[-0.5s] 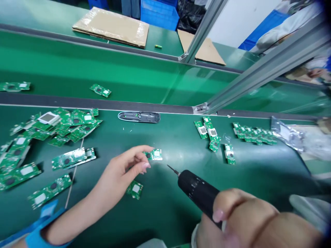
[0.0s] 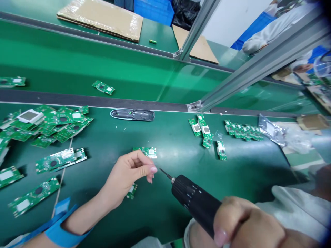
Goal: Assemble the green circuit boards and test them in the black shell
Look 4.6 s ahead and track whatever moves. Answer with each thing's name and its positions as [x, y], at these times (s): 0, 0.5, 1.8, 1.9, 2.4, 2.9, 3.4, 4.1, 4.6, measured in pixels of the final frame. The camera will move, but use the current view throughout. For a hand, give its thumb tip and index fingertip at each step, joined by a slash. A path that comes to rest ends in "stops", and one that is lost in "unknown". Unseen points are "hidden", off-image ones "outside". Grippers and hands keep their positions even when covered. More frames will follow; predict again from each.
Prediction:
black electric screwdriver: hidden [208, 220] [240, 188] [219, 183] [203, 185] [183, 177] hidden hidden hidden
green circuit board: [12, 81] [12, 81] [12, 81] [12, 81] [12, 81] [12, 81] [12, 81] [12, 81] [112, 87]
green circuit board: [103, 87] [103, 87] [103, 87] [103, 87] [103, 87] [103, 87] [103, 87] [180, 95] hidden
left hand: [160, 166]/[150, 171] [159, 163]/[159, 156] [144, 161]/[147, 143] [144, 159]/[148, 148] [143, 158]/[148, 148] [144, 158]/[148, 150] [147, 162]/[148, 147] unknown

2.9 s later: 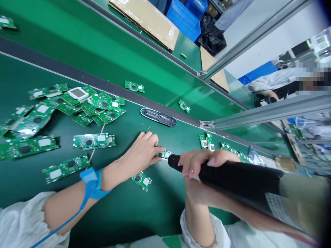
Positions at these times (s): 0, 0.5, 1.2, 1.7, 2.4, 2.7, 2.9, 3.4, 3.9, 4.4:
black electric screwdriver: [243, 183] [283, 202] hidden hidden hidden outside stops
black plastic shell: [158, 117] [158, 117] [158, 117] [158, 117] [158, 117] [158, 117] [158, 117] [159, 114] [146, 142] [146, 154]
green circuit board: [163, 154] [162, 155] [162, 153] [162, 153] [162, 153] [162, 153] [161, 153] [182, 139] [174, 136] [159, 139]
green circuit board: [134, 86] [134, 86] [134, 86] [168, 94] [153, 109] [123, 146] [129, 142] stops
green circuit board: [184, 106] [184, 106] [204, 112] hidden hidden hidden hidden hidden hidden hidden
green circuit board: [7, 23] [7, 23] [7, 23] [7, 23] [75, 45] [91, 122] [92, 123] [96, 124] [99, 125] [99, 125]

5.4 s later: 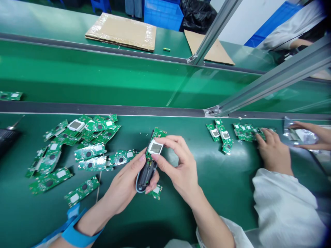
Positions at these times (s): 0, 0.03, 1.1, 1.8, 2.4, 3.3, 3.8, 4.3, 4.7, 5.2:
black plastic shell: [146, 167] [146, 167] [145, 167] [144, 170] [144, 171] [126, 142] [134, 147] [131, 147] [56, 151] [100, 141]
green circuit board: [156, 146] [156, 146] [153, 147] [153, 149] [152, 149] [190, 141] stops
green circuit board: [155, 191] [155, 191] [155, 191] [155, 191] [155, 191] [155, 191] [154, 153] [157, 153] [143, 208] [141, 208]
green circuit board: [10, 96] [10, 96] [10, 96] [10, 96] [10, 96] [10, 96] [10, 96] [10, 96] [10, 96] [133, 101]
left hand: [146, 153]/[156, 165] [146, 152]/[156, 165] [148, 153]/[153, 163] [147, 153]/[153, 166] [148, 154]/[156, 163] [120, 139]/[135, 138] [143, 151]/[143, 143] [142, 149]/[139, 144] [73, 152]/[75, 150] [110, 142]/[113, 140]
right hand: [155, 153]/[154, 142] [156, 153]/[155, 142] [153, 156]/[151, 142] [151, 156]/[151, 144] [152, 157]/[151, 145] [156, 183]/[159, 166] [162, 148]/[156, 148] [154, 161]/[154, 151] [153, 218]/[137, 213] [141, 101]/[134, 96]

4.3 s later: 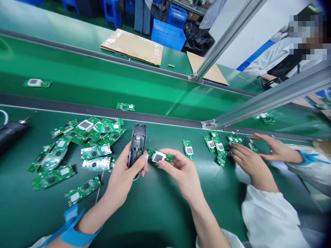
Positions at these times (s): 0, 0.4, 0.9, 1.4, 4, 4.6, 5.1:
black plastic shell: [137, 149] [73, 147] [113, 142] [134, 153] [124, 154] [132, 158] [141, 174]
green circuit board: [160, 158] [141, 212] stops
green circuit board: [126, 107] [126, 107] [141, 109] [149, 156] [192, 147] [150, 159] [150, 158]
left hand: [149, 152]/[145, 148] [88, 150]/[89, 148] [123, 143]/[123, 142] [145, 152]/[143, 150] [126, 164]/[125, 147] [147, 161]/[140, 163] [139, 156]/[148, 181]
right hand: [157, 165]/[157, 156] [151, 223]/[136, 216] [147, 109]/[141, 104] [159, 151]/[151, 153] [186, 149]/[191, 143] [148, 168]/[150, 155] [149, 164]/[149, 155]

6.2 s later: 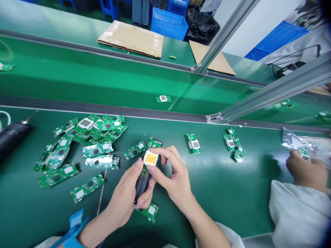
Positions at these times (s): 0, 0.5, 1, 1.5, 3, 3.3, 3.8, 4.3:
black plastic shell: [144, 177] [144, 163] hidden hidden [135, 153] [134, 156] [141, 169] [141, 172]
green circuit board: [152, 156] [190, 143] [196, 144] stops
green circuit board: [164, 99] [164, 99] [164, 99] [190, 109] [148, 151] [156, 147] [147, 152] [148, 152]
left hand: [143, 154]/[152, 184] [144, 156]/[152, 169] unknown
right hand: [151, 165]/[150, 152] [183, 150]/[188, 145] [190, 109]/[191, 100] [186, 114]/[187, 108] [156, 153]/[151, 149] [153, 158]/[157, 143] [148, 159]/[147, 149] [148, 161]/[147, 149]

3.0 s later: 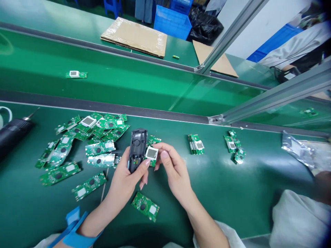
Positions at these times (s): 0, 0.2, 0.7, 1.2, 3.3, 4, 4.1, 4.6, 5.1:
black plastic shell: [137, 153] [137, 156] [143, 169] [144, 172] hidden [139, 152] [137, 149] [143, 162] [144, 167]
green circuit board: [194, 144] [194, 144] [194, 144] [194, 144] [213, 140] hidden hidden hidden hidden
green circuit board: [138, 150] [138, 150] [138, 150] [138, 150] [138, 150] [151, 154] [153, 154] [156, 150] [151, 149]
green circuit board: [198, 145] [198, 145] [198, 145] [198, 145] [215, 141] hidden hidden hidden hidden
green circuit board: [152, 152] [161, 148] [151, 153] [152, 153] [224, 142] hidden hidden hidden hidden
left hand: [150, 158]/[144, 155] [144, 153]/[147, 156] [141, 153]/[152, 175] [147, 155]/[153, 177] unknown
right hand: [159, 153]/[154, 149] [156, 159]/[160, 143] [151, 160]/[150, 149] [151, 161]/[150, 149] [210, 142]/[217, 133] [261, 128]/[265, 124] [230, 134]/[231, 128] [155, 158]/[158, 145] [151, 157]/[150, 147]

